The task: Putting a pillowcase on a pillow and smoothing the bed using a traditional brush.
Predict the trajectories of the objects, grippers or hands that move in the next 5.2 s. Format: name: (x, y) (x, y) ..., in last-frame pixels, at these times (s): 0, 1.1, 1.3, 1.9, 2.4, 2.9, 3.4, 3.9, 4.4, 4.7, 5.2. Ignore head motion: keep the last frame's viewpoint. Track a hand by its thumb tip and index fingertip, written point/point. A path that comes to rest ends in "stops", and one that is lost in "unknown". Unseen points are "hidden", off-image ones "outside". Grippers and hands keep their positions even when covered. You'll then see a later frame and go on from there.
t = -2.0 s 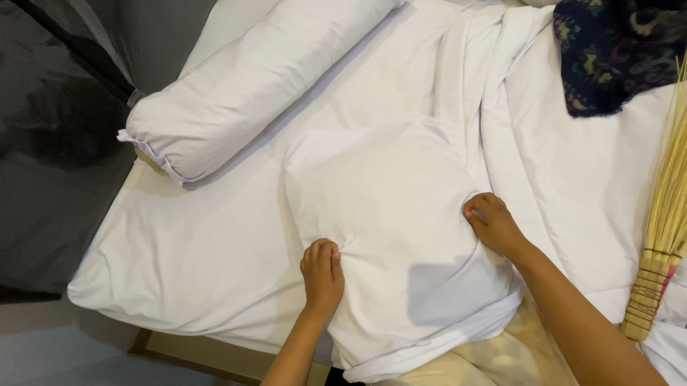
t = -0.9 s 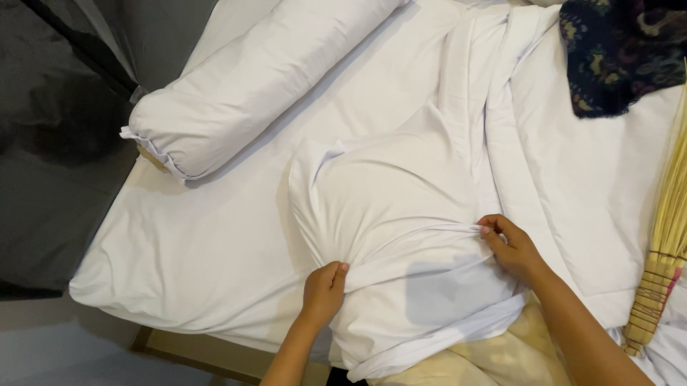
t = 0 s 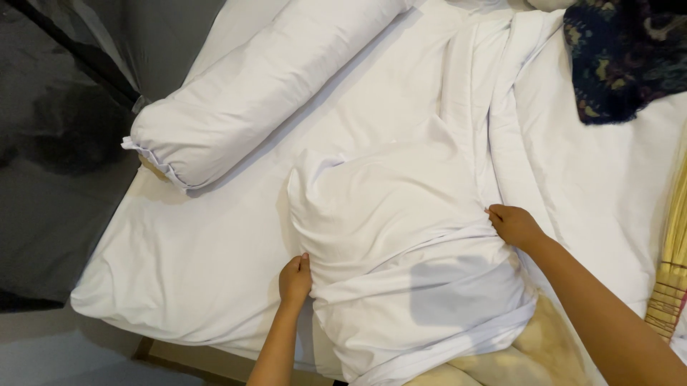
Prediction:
white pillowcase: (406, 255) (402, 256) (401, 256) (403, 257) (405, 253) (409, 255) (414, 264) (476, 215) (551, 161) (550, 164) (562, 170)
cream pillow: (419, 289) (414, 287) (413, 287) (414, 288) (416, 284) (421, 286) (426, 289) (476, 256) (522, 208) (521, 211) (534, 217)
left hand: (306, 253)/(307, 268) (359, 257)/(347, 246) (349, 250)/(346, 251) (352, 274)/(350, 278) (301, 251)/(309, 256) (308, 267)/(314, 271) (313, 326)/(330, 309) (379, 216)/(386, 205) (494, 225)/(493, 194) (490, 240)/(493, 219) (492, 277)/(483, 259)
right hand: (488, 213)/(493, 220) (440, 241)/(434, 211) (443, 226)/(439, 216) (467, 254)/(459, 249) (475, 197)/(473, 206) (496, 223)/(489, 225) (525, 264)/(512, 249) (602, 260)/(592, 254) (558, 269)/(593, 247) (553, 284)/(589, 261) (577, 290)/(586, 281)

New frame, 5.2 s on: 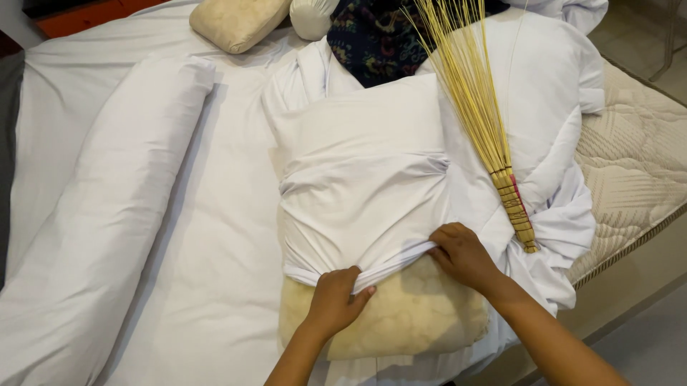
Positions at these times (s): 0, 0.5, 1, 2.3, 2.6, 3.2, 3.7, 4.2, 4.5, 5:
white pillowcase: (363, 177) (393, 184) (348, 202) (266, 242) (266, 240) (281, 236) (288, 244) (287, 223) (284, 228) (276, 246)
cream pillow: (370, 220) (390, 223) (357, 232) (291, 274) (286, 267) (297, 269) (304, 269) (314, 265) (316, 275) (304, 280)
left hand: (373, 288)/(359, 278) (316, 259)/(304, 248) (301, 334)/(295, 325) (331, 320)/(298, 295) (326, 309)/(294, 276) (299, 314)/(294, 298) (344, 345)/(328, 336) (252, 322)/(251, 307) (255, 329)/(255, 311) (271, 357)/(253, 339)
right hand: (432, 251)/(433, 240) (450, 302)/(472, 266) (440, 282)/(469, 256) (374, 234)/(362, 224) (385, 266)/(372, 257) (369, 281)/(358, 259) (367, 311)/(355, 302) (395, 235)/(391, 227) (392, 239)/(387, 240) (386, 273)/(381, 251)

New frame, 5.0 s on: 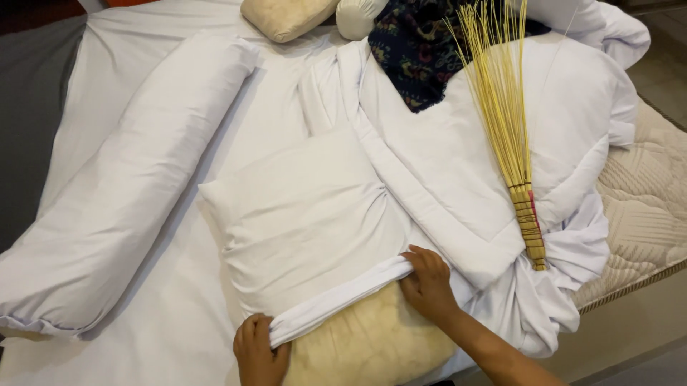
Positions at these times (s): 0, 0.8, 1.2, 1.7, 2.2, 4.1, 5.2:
white pillowcase: (306, 231) (310, 225) (317, 231) (319, 260) (330, 260) (394, 209) (392, 211)
cream pillow: (327, 268) (329, 269) (334, 267) (335, 285) (344, 289) (399, 227) (395, 233)
left hand: (285, 338)/(270, 317) (314, 313)/(309, 296) (256, 339)/(250, 326) outside/(273, 383) (296, 382)/(273, 375) (506, 351)/(501, 349) (465, 331)/(439, 322)
right hand: (408, 274)/(407, 252) (385, 286)/(378, 276) (429, 259)/(421, 243) (443, 298)/(435, 284) (434, 313)/(441, 287) outside/(499, 369) (475, 364)/(476, 328)

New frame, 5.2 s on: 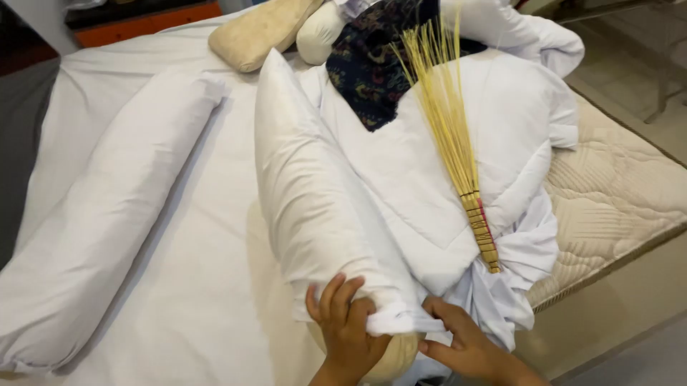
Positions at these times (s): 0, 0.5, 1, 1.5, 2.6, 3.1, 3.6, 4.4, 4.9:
white pillowcase: (327, 209) (341, 224) (354, 205) (367, 222) (368, 195) (199, 212) (193, 211) (232, 236) (276, 223)
cream pillow: (333, 231) (344, 241) (361, 229) (370, 232) (366, 201) (208, 227) (211, 235) (232, 236) (277, 226)
left hand: (394, 316)/(370, 310) (466, 349)/(455, 341) (341, 284)/(344, 267) (391, 362)/(373, 360) (453, 359)/(428, 363) (332, 307)/(321, 302) (295, 261)/(300, 248) (285, 380)/(283, 365) (311, 312)/(295, 293)
right hand: (421, 349)/(422, 314) (435, 318)/(454, 276) (462, 286)/(473, 261) (440, 300)/(430, 261) (403, 341)/(432, 306) (320, 339)/(331, 289) (335, 284)/(328, 276) (342, 313)/(332, 300) (394, 316)/(379, 311)

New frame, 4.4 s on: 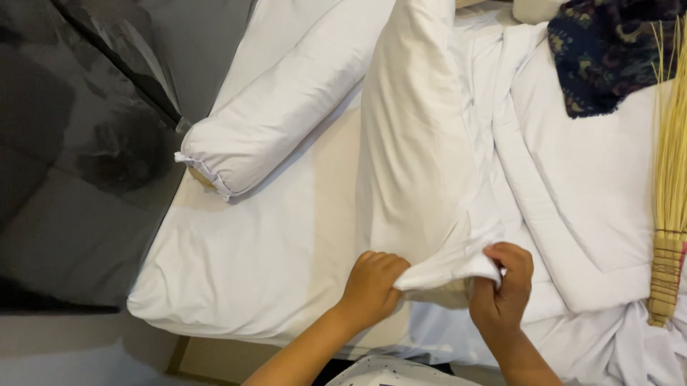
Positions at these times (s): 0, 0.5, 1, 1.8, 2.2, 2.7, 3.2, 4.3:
white pillowcase: (419, 155) (445, 164) (473, 182) (473, 205) (479, 204) (462, 221) (445, 214) (442, 213)
cream pillow: (419, 155) (445, 167) (471, 189) (473, 205) (479, 204) (462, 221) (445, 214) (442, 213)
left hand: (405, 291)/(409, 280) (433, 256)/(430, 232) (432, 271)/(436, 253) (401, 326)/(394, 326) (407, 327)/(386, 333) (434, 248)/(428, 225) (444, 199)/(438, 174) (415, 167)/(400, 150)
right hand: (489, 267)/(488, 251) (526, 300)/(511, 288) (536, 313)/(561, 290) (535, 339)/(531, 333) (580, 345)/(568, 346) (495, 264)/(500, 243) (454, 206)/(466, 185) (463, 186)/(484, 171)

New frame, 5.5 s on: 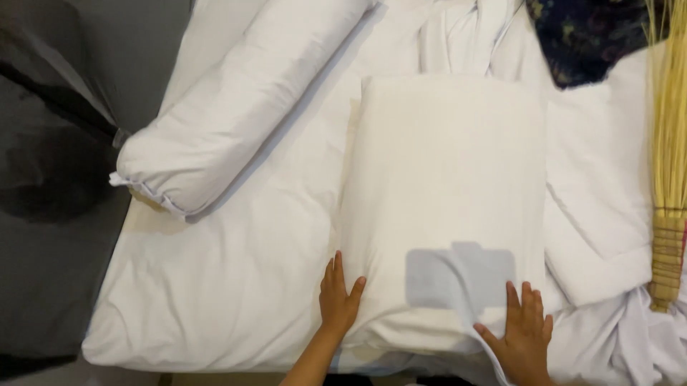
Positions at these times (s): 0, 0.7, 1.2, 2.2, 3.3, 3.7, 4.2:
white pillowcase: (442, 212) (434, 223) (420, 196) (418, 223) stops
cream pillow: (442, 212) (434, 223) (420, 196) (418, 223) stops
yellow stick broom: (671, 155) (671, 155) (671, 155) (671, 155) (454, 177) (666, 168) (478, 158)
left hand: (364, 279)/(338, 254) (423, 244)/(413, 213) (414, 165)/(399, 136) (427, 282)/(405, 233) (424, 321)/(420, 278) (428, 322)/(423, 277) (428, 318)/(426, 274)
right hand: (475, 321)/(511, 280) (421, 248)/(429, 219) (427, 172)/(446, 142) (485, 315)/(496, 285) (487, 282)/(503, 268) (589, 250)/(597, 233) (506, 255)/(502, 250)

